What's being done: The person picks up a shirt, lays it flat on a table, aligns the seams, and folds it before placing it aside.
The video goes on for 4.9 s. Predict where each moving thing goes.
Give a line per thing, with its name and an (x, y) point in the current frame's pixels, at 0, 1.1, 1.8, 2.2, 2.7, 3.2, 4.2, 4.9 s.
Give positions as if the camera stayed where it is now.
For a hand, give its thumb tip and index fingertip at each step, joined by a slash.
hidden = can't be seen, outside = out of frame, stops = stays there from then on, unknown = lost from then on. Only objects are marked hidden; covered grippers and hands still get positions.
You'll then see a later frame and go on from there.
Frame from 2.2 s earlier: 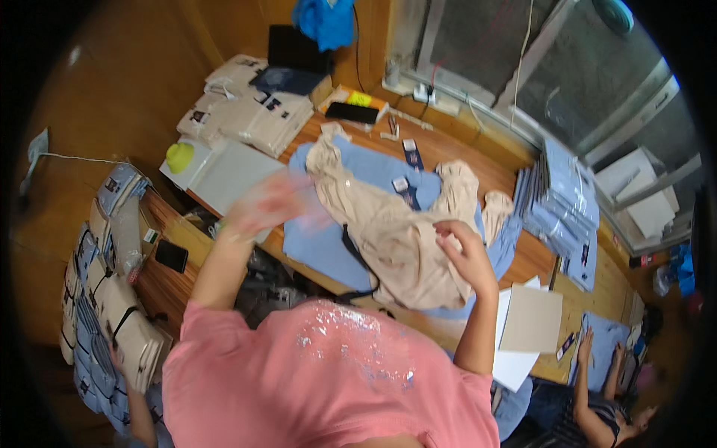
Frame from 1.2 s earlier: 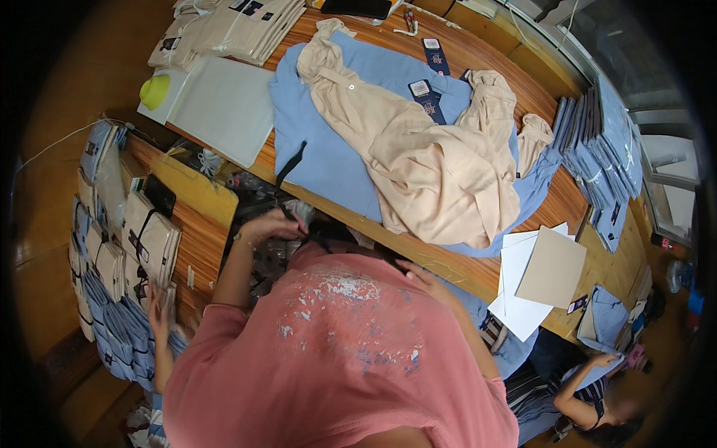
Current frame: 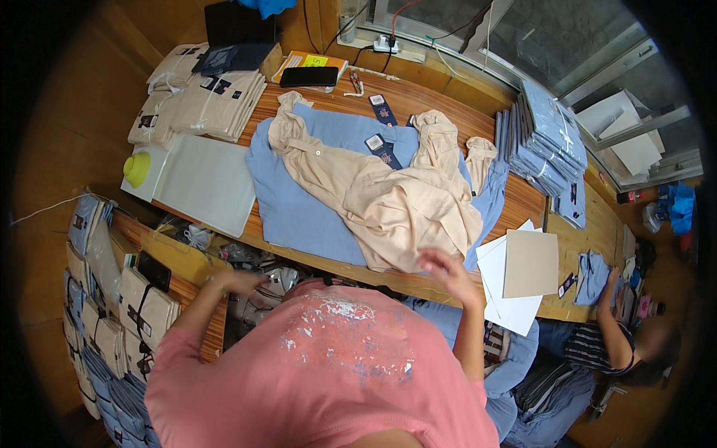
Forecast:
beige button-up shirt: (392, 202) (389, 224) (400, 179) (385, 193) (376, 191) (422, 108) (383, 203) (385, 196)
left hand: (261, 307)/(269, 285) (274, 113)/(282, 107) (342, 54)/(337, 40) (285, 191)/(279, 205) (283, 190)/(287, 192) (219, 23)/(224, 21) (356, 167)/(356, 161) (382, 169)/(376, 166)
right hand: (425, 266)/(421, 253) (544, 199)/(539, 197) (558, 155)/(558, 148) (481, 216)/(480, 216) (494, 214)/(492, 216) (603, 142)/(604, 136) (426, 184)/(423, 176) (394, 167)/(396, 166)

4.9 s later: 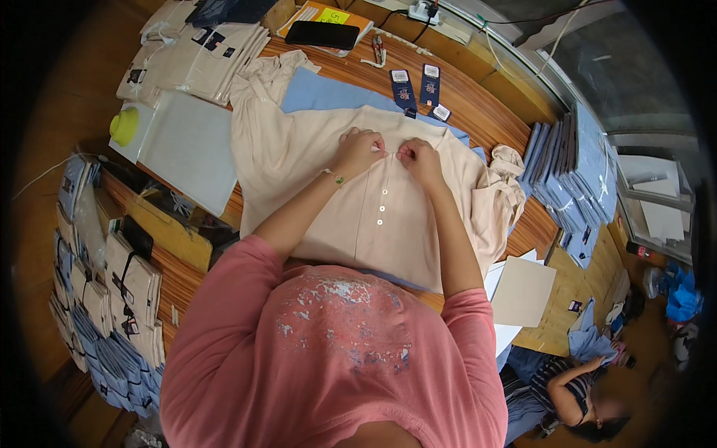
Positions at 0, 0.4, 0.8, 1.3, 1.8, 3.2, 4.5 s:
beige button-up shirt: (381, 196) (380, 200) (379, 197) (378, 198) (376, 199) (394, 201) (396, 199)
left hand: (385, 156)/(380, 150) (384, 157)/(380, 152) (386, 159)/(384, 153) (391, 160)/(395, 155) (388, 156)/(402, 159) (383, 228)/(391, 216) (383, 217)/(391, 214)
right hand: (400, 156)/(403, 154) (399, 156)/(402, 155) (405, 168)/(407, 164) (383, 188)/(392, 183) (381, 188)/(393, 186) (422, 241)/(426, 237) (421, 244)/(425, 240)

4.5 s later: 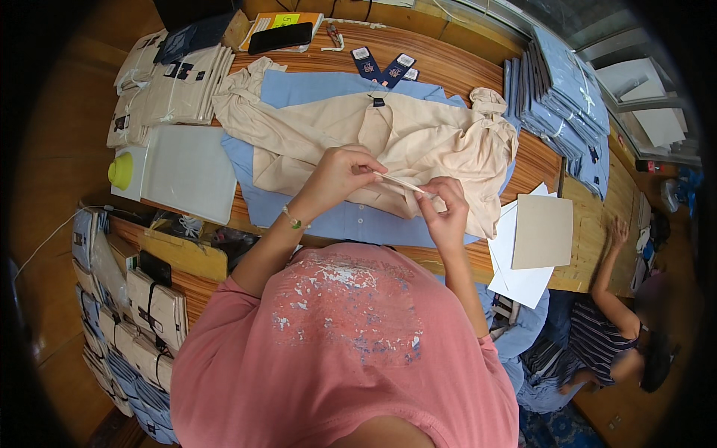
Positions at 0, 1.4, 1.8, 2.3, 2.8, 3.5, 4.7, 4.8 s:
beige button-up shirt: (383, 157) (372, 168) (378, 139) (372, 136) (377, 137) (371, 135) (373, 172) (372, 173)
left hand: (376, 177)/(382, 172) (226, 152)/(236, 137) (248, 116)/(235, 110) (253, 144)/(248, 148) (252, 142)/(264, 146) (219, 188)/(222, 189) (371, 135)/(366, 130) (370, 134)/(366, 129)
right hand: (421, 194)/(423, 190) (533, 169)/(535, 160) (522, 155)/(525, 149) (502, 172)/(502, 179) (527, 159)/(522, 160) (537, 216)/(535, 216) (387, 137)/(392, 135) (387, 137)/(392, 135)

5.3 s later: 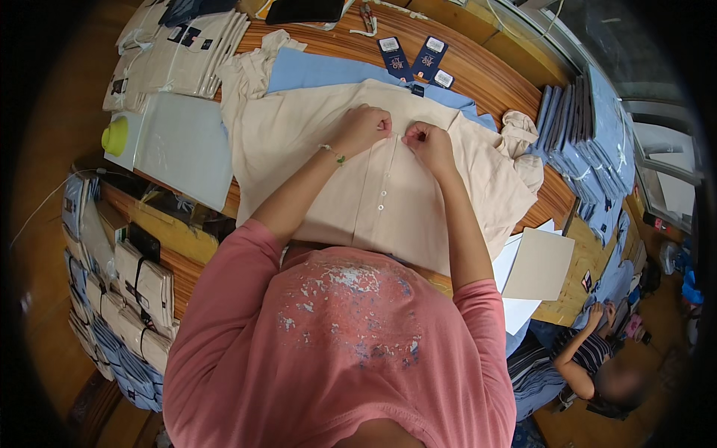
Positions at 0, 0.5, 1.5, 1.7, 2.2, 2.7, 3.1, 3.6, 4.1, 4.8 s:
left hand: (389, 134)/(384, 130) (388, 134)/(384, 130) (392, 136)/(386, 125) (392, 136)/(386, 127) (391, 134)/(387, 130) (391, 132)/(386, 129) (392, 133)/(386, 129) (392, 132)/(387, 128) (385, 166)/(402, 153) (414, 143)/(408, 137)
right hand: (405, 140)/(410, 138) (404, 140)/(409, 138) (404, 139)/(412, 134) (404, 139)/(411, 134) (401, 137)/(407, 133) (403, 136)/(407, 133) (403, 135)/(406, 132) (402, 135)/(407, 132) (379, 201)/(376, 189) (357, 223)/(351, 197)

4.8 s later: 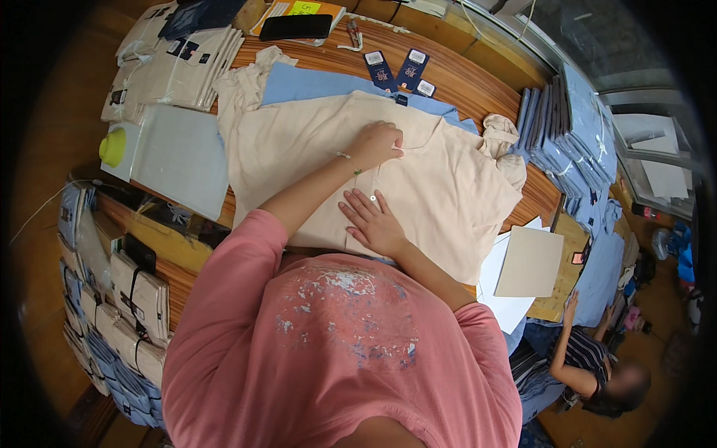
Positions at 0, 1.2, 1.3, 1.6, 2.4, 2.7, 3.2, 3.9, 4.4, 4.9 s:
left hand: (401, 151)/(395, 146) (367, 139)/(364, 134) (369, 142)/(366, 135) (373, 144)/(370, 137) (379, 144)/(374, 141) (379, 143)/(374, 141) (379, 144)/(375, 141) (383, 140)/(380, 140) (385, 139)/(382, 137) (383, 147)/(381, 143)
right hand: (349, 229)/(343, 204) (393, 157)/(391, 151) (392, 151)/(393, 146) (392, 146)/(393, 143) (392, 146)/(395, 138) (392, 147)/(395, 138) (390, 147)/(396, 139) (344, 216)/(340, 189) unknown

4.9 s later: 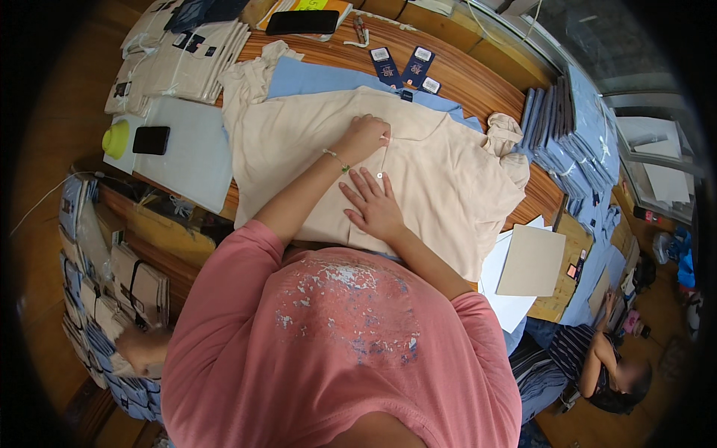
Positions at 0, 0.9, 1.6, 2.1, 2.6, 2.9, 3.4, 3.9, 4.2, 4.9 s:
beige button-up shirt: (378, 177) (377, 177) (377, 179) (378, 178) (378, 178) (379, 178) (378, 176) (377, 179) (377, 174) (485, 394)
left hand: (388, 142)/(386, 139) (379, 133)/(378, 125) (383, 138)/(378, 135) (384, 138)/(379, 135) (384, 138)/(378, 135) (384, 139)/(379, 136) (370, 129)/(370, 116) (248, 187)/(239, 194) (248, 218)/(232, 223) (192, 64)/(249, 12)

